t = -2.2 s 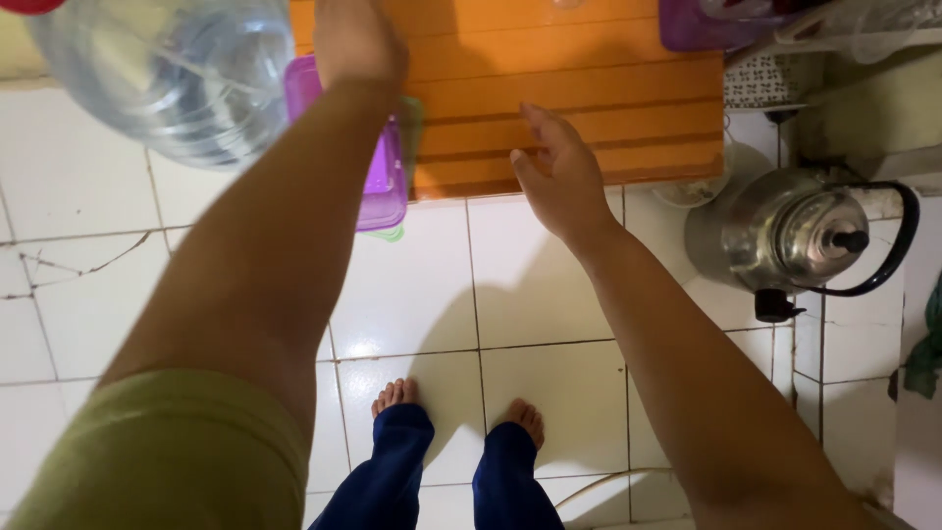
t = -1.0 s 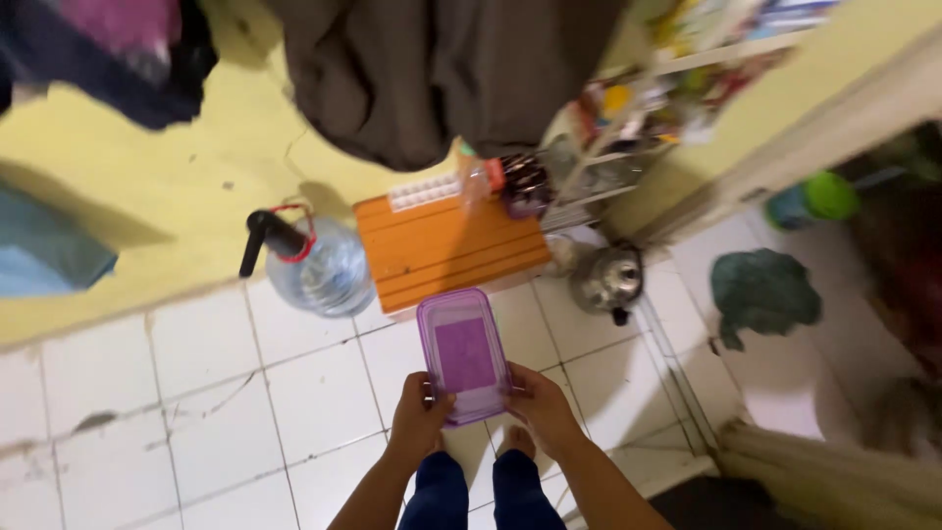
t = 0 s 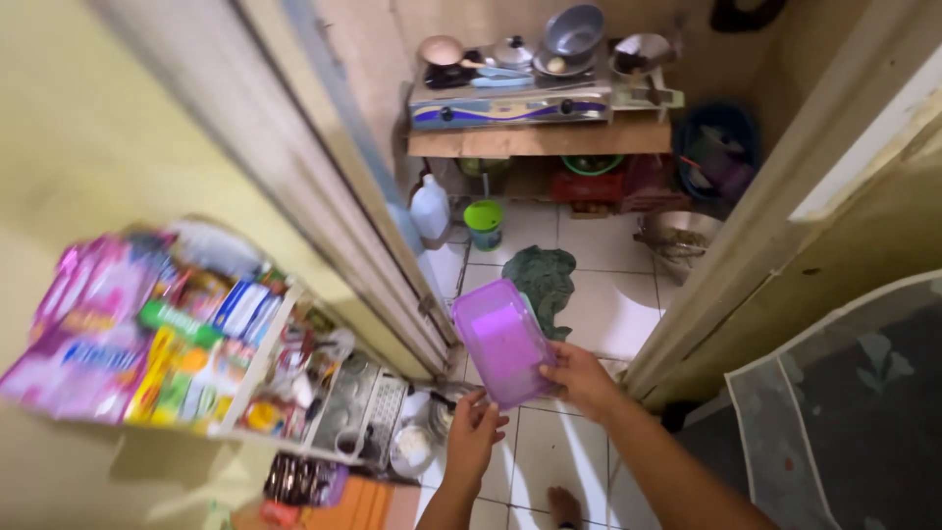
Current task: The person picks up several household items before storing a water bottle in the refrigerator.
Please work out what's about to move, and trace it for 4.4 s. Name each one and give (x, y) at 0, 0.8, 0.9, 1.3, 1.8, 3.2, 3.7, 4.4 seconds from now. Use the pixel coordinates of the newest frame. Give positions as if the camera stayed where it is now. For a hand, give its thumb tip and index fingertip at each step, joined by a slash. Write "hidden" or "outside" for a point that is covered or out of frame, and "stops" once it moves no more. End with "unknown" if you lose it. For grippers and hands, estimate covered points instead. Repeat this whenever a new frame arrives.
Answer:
purple plastic container with green lid: (503, 342) (589, 170) (595, 151) (612, 63) (669, 44) (724, 128) (737, 59) hidden
left hand: (494, 407)/(486, 392) (544, 223)/(545, 219) (550, 204)/(551, 200) (568, 123)/(566, 123) (608, 90)/(609, 92) (710, 100)/(707, 110) (715, 76)/(717, 86) (698, 126)/(702, 135)
right hand: (541, 369)/(535, 346) (603, 200)/(609, 196) (608, 179)/(614, 176) (625, 82)/(627, 82) (678, 79)/(683, 79) (724, 154)/(720, 157) (746, 139)/(738, 145) (691, 164)/(700, 179)

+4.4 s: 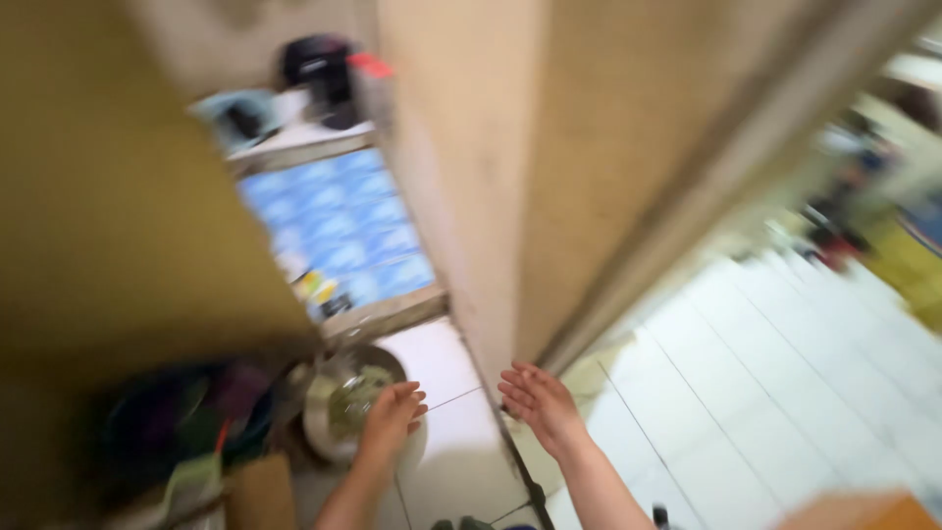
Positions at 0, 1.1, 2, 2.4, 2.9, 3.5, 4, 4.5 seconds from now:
left hand: (414, 395)/(418, 388) (789, 361)/(790, 359) (910, 252)/(901, 250) (923, 231)/(916, 231) outside outside/(938, 172) (913, 157)/(902, 157) (882, 153)/(867, 154)
right hand: (528, 373)/(515, 365) (929, 452)/(918, 442) outside outside outside outside outside (928, 123)/(910, 125)

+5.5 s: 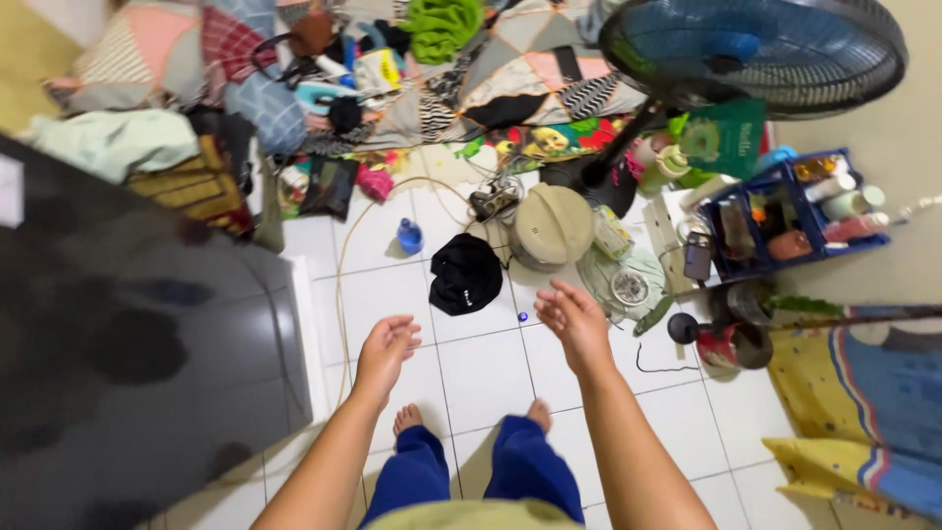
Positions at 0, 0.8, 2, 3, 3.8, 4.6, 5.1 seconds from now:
blue plastic water bottle: (409, 236) (409, 236) (421, 252) (506, 324) stops
small dark blue bottle cap: (523, 317) (525, 302) (458, 241) (519, 306) stops
left hand: (408, 328)/(413, 319) (468, 277)/(471, 270) (423, 236)/(413, 228) (519, 316)/(518, 303) stops
right hand: (560, 293)/(554, 283) (521, 312)/(527, 293) (458, 248)/(458, 234) (521, 314)/(516, 301) (519, 318)/(509, 309) (508, 326)/(528, 318) (510, 325)/(527, 315)

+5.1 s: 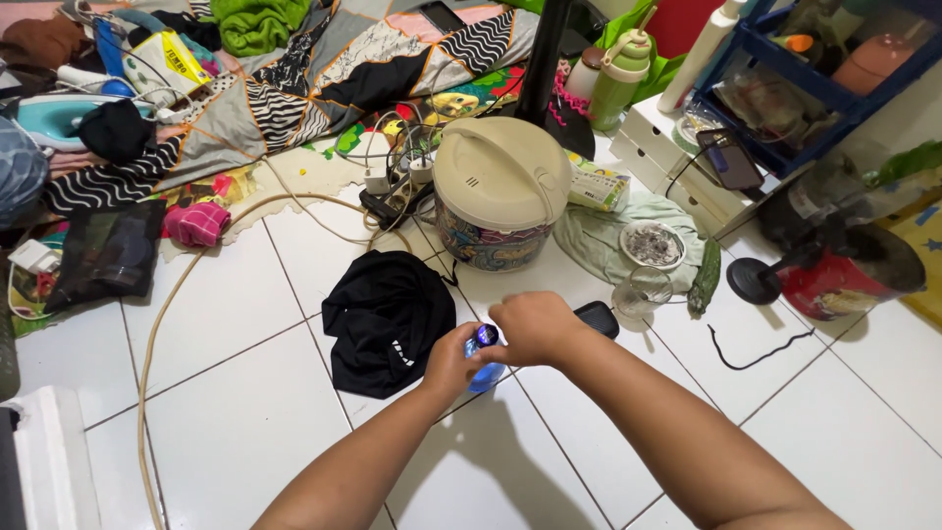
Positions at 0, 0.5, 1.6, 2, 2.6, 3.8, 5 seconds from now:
right hand: (484, 364)/(510, 333) (478, 361)/(484, 328) unknown

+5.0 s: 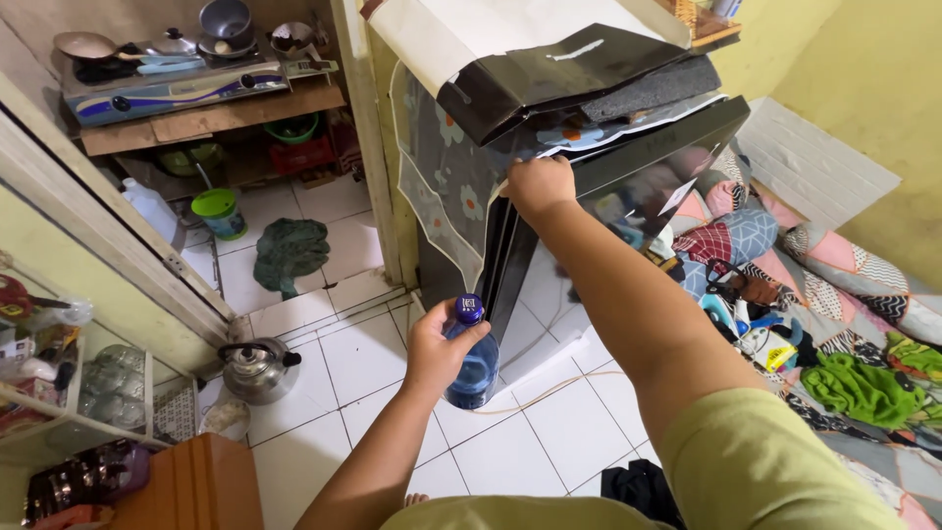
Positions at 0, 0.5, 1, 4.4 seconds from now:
blue plastic water bottle: (471, 365) (488, 370) (556, 373) (644, 369)
small dark blue bottle cap: (468, 308) (492, 314) (553, 326) hidden
dark glossy refrigerator door: (596, 243) (600, 261) (680, 309) hidden
left hand: (486, 325)/(477, 308) (508, 332)/(497, 316) (571, 341)/(562, 325) (655, 366)/(654, 347)
right hand: (505, 191)/(521, 181) (551, 228)/(567, 230) (775, 316)/(781, 303) unknown

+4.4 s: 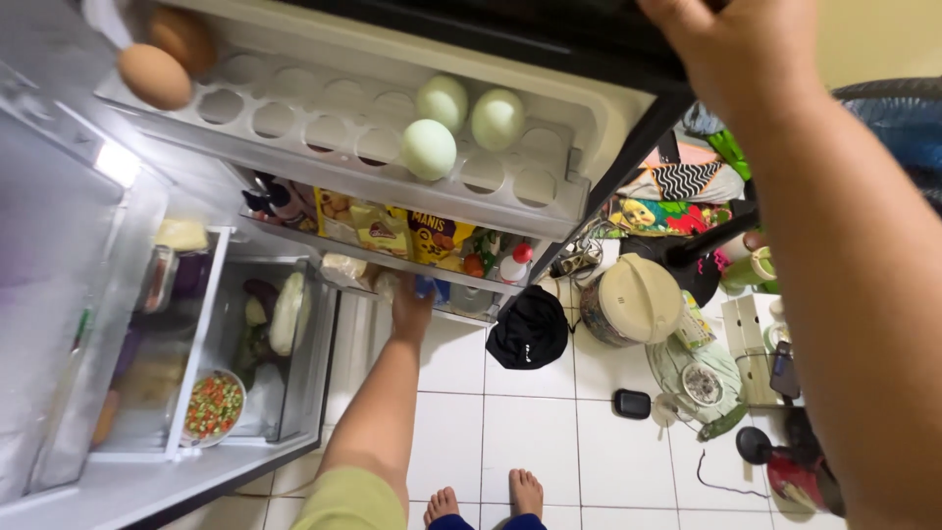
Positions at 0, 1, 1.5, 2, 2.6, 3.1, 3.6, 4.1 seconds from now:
blue plastic water bottle: (430, 289) outside hidden hidden hidden hidden hidden hidden
dark glossy refrigerator door: hidden (452, 372) outside outside outside outside outside outside
left hand: (434, 285)/(416, 266) (412, 427)/(374, 382) outside outside outside outside outside outside

